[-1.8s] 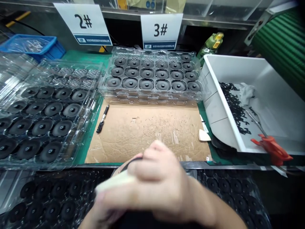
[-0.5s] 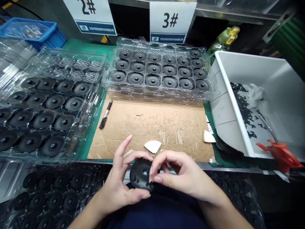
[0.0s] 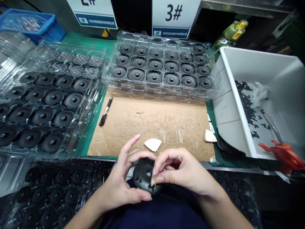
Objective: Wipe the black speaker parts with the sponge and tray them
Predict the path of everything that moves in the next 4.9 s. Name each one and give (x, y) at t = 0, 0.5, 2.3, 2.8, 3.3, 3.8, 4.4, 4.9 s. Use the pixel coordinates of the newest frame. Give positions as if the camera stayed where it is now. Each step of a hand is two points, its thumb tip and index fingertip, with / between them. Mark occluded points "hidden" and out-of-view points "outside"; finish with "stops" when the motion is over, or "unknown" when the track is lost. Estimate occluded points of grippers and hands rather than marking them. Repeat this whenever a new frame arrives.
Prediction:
white wedge sponge: (152, 144) (152, 144) (152, 144) (152, 144) (152, 144) (152, 144) (150, 137) (131, 139)
black speaker cone: (146, 176) (132, 148) hidden hidden hidden hidden hidden hidden
black speaker cone: hidden hidden outside hidden hidden (162, 173) (127, 152) (135, 150)
left hand: (147, 198)/(137, 137) (131, 144)/(138, 151) (122, 130)/(127, 123) (135, 132)/(136, 125) (130, 133)/(132, 126) (159, 194)/(160, 156) (110, 156)/(123, 139) (136, 153)/(143, 138)
right hand: (155, 183)/(154, 175) (147, 126)/(142, 126) (146, 96)/(144, 96) unknown

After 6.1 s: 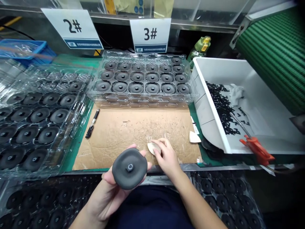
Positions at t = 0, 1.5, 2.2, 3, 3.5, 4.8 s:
black speaker cone: (130, 169) (163, 168) (162, 166) (156, 176) (158, 172) (138, 196)
black speaker cone: hidden (208, 149) (209, 151) (165, 162) (158, 159) (142, 205)
left hand: (110, 170)/(130, 148) (168, 161)/(170, 161) (167, 160)/(165, 156) (161, 160)/(164, 158) (164, 169)/(158, 156) (128, 186)/(136, 176)
right hand: (156, 149)/(151, 141) (203, 145)/(217, 146) (205, 150)/(215, 146) (157, 191)/(162, 162) (161, 195)/(169, 160) (135, 216)/(136, 187)

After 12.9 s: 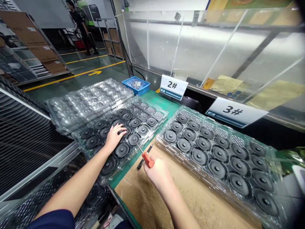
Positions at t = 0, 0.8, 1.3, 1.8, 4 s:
orange-handled screwdriver: (145, 157) (144, 159) (144, 161) (143, 162) (141, 170)
right hand: (146, 165)/(147, 167) (145, 167)/(147, 171) (144, 169)/(147, 173) (144, 169)/(147, 175) (143, 178)/(145, 183)

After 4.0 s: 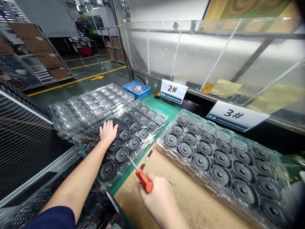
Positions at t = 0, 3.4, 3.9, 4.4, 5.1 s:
black speaker cone: hidden (159, 98) (157, 95) (155, 119) hidden

